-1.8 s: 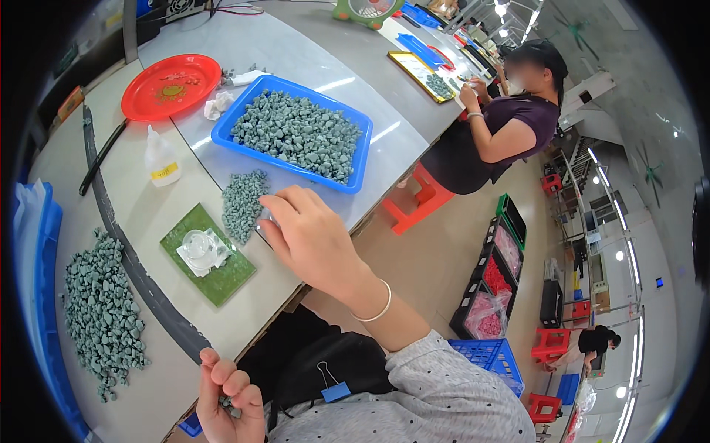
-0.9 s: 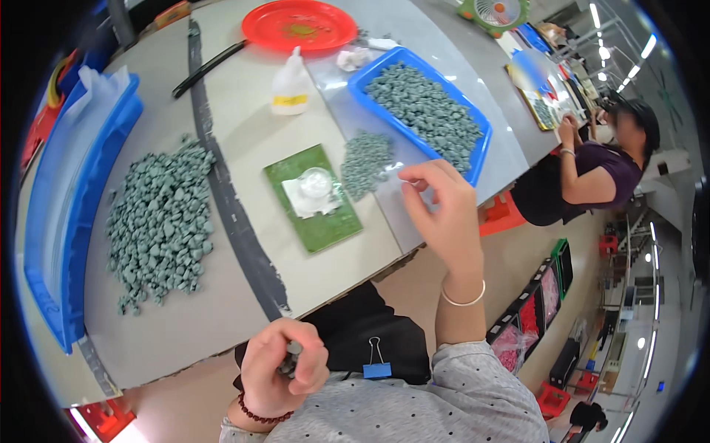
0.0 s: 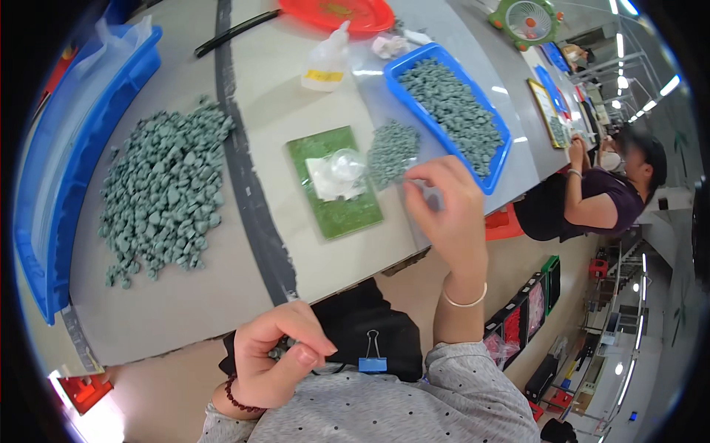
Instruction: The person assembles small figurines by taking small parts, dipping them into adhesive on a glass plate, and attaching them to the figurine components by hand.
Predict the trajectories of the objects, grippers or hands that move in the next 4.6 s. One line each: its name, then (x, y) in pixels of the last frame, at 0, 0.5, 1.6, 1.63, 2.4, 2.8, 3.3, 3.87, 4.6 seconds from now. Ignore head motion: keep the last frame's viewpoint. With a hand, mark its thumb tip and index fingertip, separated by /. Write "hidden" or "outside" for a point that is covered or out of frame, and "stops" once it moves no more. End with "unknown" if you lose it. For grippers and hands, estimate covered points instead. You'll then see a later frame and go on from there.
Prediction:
handful of gray-green figurine components: (282, 349) (285, 343) hidden hidden (283, 341) (267, 341) (259, 363) (271, 368) (291, 334)
gray-green figurine body: hidden hidden hidden hidden (312, 334) (309, 340) (312, 337) (320, 340) (329, 345)
tiny gray-green part: (403, 178) hidden hidden hidden (367, 172) (364, 171) (344, 329) (327, 336) hidden
left hand: (310, 349)/(313, 350) (309, 335)/(306, 332) (302, 339)/(301, 351) (307, 341)/(304, 351) (311, 338)/(324, 329) (306, 349)/(296, 330) (317, 347)/(288, 339) (316, 348)/(300, 342) (324, 342)/(321, 321)
right hand: (418, 185)/(417, 177) (380, 263)/(384, 259) (333, 351)/(333, 342) (336, 352)/(334, 342) (393, 171)/(386, 171) (387, 170)/(381, 168) (348, 313)/(338, 311) (334, 341)/(329, 327) (328, 340)/(310, 318)

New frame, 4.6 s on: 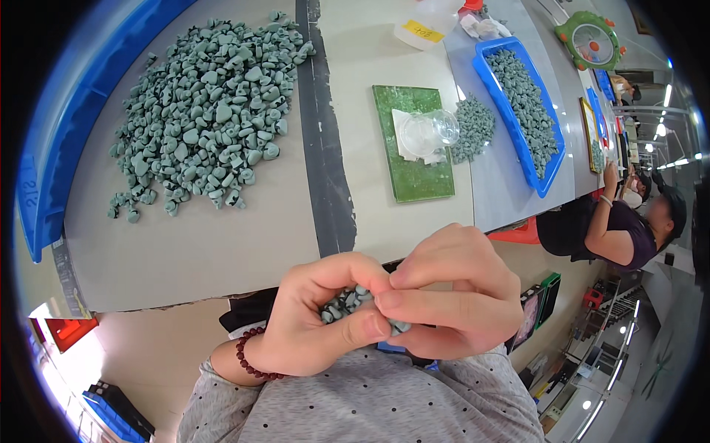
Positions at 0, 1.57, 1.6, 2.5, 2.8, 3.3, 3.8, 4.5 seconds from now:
handful of gray-green figurine components: (345, 305) (360, 311) (360, 311) (333, 319) (322, 322) (311, 332) (316, 325) (323, 315)
gray-green figurine body: hidden hidden hidden (358, 303) (369, 314) (380, 317) (390, 320) (393, 315)
tiny gray-green part: hidden (405, 308) (405, 308) (464, 138) (456, 136) (446, 294) (397, 313) hidden
left hand: (386, 320)/(384, 294) (389, 301)/(384, 305) (389, 301)/(385, 306) (357, 312)/(397, 307) (372, 310)/(397, 320) (392, 337)/(367, 311) (373, 325)/(368, 323) (403, 332)/(346, 295)
right hand: (389, 318)/(393, 292) (413, 298)/(413, 298) (414, 300)/(413, 297) (478, 142)/(482, 139) (473, 140)/(476, 137) (433, 281)/(451, 271) (393, 324)/(410, 307) (398, 329)/(397, 281)

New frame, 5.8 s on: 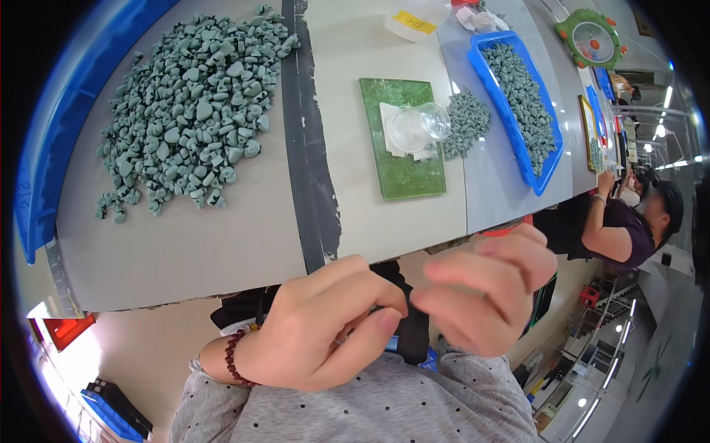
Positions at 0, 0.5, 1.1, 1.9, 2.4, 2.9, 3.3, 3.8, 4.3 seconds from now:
handful of gray-green figurine components: hidden hidden hidden (300, 326) (309, 325) (318, 323) (325, 322) (318, 338) hidden
gray-green figurine body: hidden hidden hidden (380, 320) (379, 327) (378, 332) (395, 337) hidden hidden
tiny gray-green part: hidden (401, 312) (424, 301) (459, 283) (385, 320) hidden hidden hidden hidden
left hand: (379, 312)/(391, 314) (384, 319)/(397, 326) (384, 324)/(406, 308) (384, 336)/(359, 310) (383, 345)/(359, 327) (379, 349)/(351, 336) (383, 343)/(372, 294) (341, 255)/(344, 281) (357, 301)/(359, 319)
right hand: (424, 300)/(425, 296) (402, 312)/(410, 296) (479, 163)/(486, 159) (442, 254)/(451, 258) (386, 315)/(390, 307) (389, 333)/(390, 318) (383, 334)/(380, 307) (536, 145)/(545, 132) (489, 157)/(494, 149)

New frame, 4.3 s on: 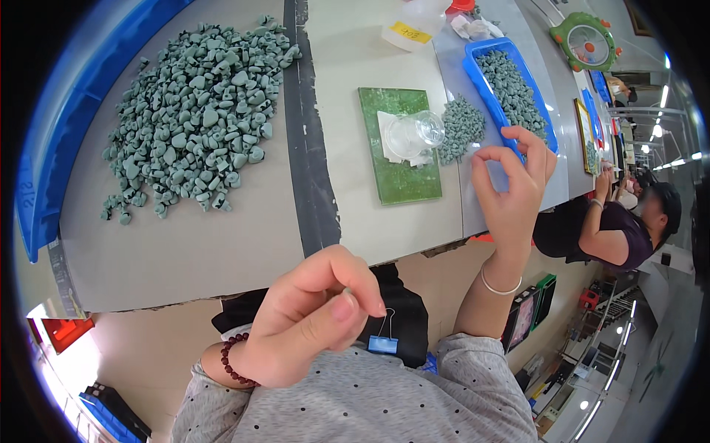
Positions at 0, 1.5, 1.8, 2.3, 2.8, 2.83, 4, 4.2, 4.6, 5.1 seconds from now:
handful of gray-green figurine components: hidden (314, 330) (296, 325) (301, 317) (306, 329) (304, 329) (310, 310) (313, 319) hidden hidden
gray-green figurine body: (348, 293) (370, 340) (361, 343) (359, 310) (383, 321) (382, 320) hidden hidden hidden hidden
tiny gray-green part: hidden (445, 136) (440, 136) (412, 317) (392, 317) (390, 316) hidden hidden hidden hidden
left hand: (355, 299)/(357, 318) (375, 361)/(364, 327) (370, 371)/(369, 346) (354, 316)/(355, 281) (371, 328)/(364, 319) (370, 326)/(363, 319) (337, 303)/(325, 295) (309, 261)/(304, 265) (301, 282)/(306, 324) (300, 278)/(302, 316)
right hand: (484, 161)/(488, 154) (465, 143)/(468, 137) (462, 144)/(463, 136) (410, 300)/(416, 295) (394, 314)/(410, 308) (393, 313)/(409, 308) (484, 222)/(506, 205) (538, 157)/(546, 145) (488, 146)/(490, 136) (484, 149)/(488, 145)

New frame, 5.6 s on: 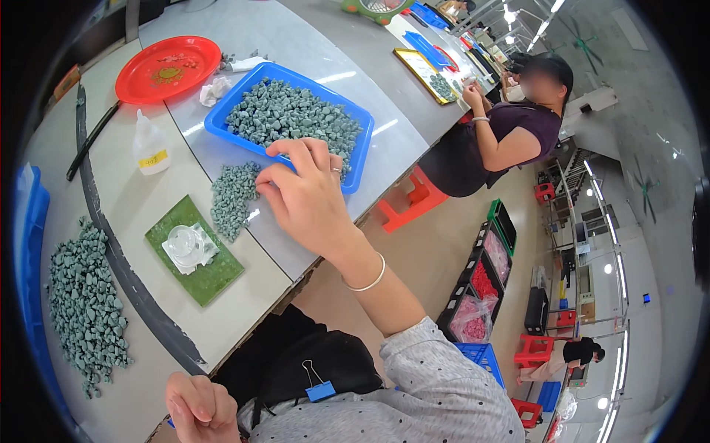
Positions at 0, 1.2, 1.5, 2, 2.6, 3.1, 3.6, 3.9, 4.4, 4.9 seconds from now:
handful of gray-green figurine components: hidden hidden hidden hidden (205, 414) (192, 417) (196, 412) (199, 409) (203, 404) (218, 394)
gray-green figurine body: hidden hidden hidden hidden (224, 412) (223, 398) (233, 391) (233, 391) (239, 390) hidden
tiny gray-green part: hidden hidden hidden hidden (208, 233) (215, 308) (235, 386) hidden hidden hidden
left hand: (172, 390)/(195, 412) (209, 385)/(218, 384) (208, 384)/(217, 384) (246, 382)/(251, 381) (220, 421)/(228, 399) (229, 410)/(202, 394) (247, 399)/(220, 399) (247, 397)/(223, 401) (241, 400)/(213, 391) (184, 356)/(205, 371)
right hand: (270, 188)/(270, 186) (243, 379)/(234, 376) (245, 382)/(238, 371) (267, 375)/(255, 367) (227, 221)/(215, 225) (232, 276)/(218, 277) (233, 385)/(229, 377) (240, 385)/(225, 383) (244, 385)/(224, 375) (305, 175)/(304, 161)

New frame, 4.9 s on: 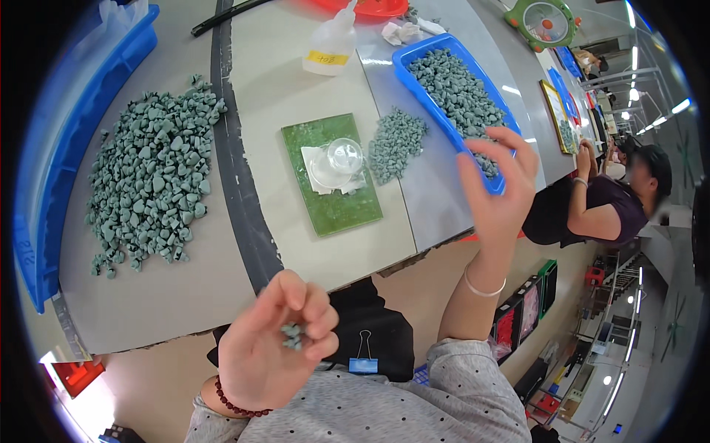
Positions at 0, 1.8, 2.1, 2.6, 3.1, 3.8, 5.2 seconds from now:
handful of gray-green figurine components: (293, 336) hidden (262, 353) (257, 348) hidden hidden hidden
gray-green figurine body: hidden hidden (283, 345) (294, 345) (318, 335) (325, 339) hidden
tiny gray-green part: hidden hidden (372, 159) (360, 160) (337, 330) (331, 332) hidden
left hand: (270, 279)/(289, 305) (311, 334)/(327, 329) (270, 336)/(323, 334) (288, 357)/(301, 320) (317, 348)/(287, 335) (323, 347)/(298, 337) (260, 300)/(268, 310)
right hand: (470, 159)/(476, 146) (384, 274)/(386, 272) (397, 157)/(395, 156) (382, 162)/(378, 160) (341, 327)/(342, 317) (331, 333)/(335, 326) (437, 152)/(436, 142)

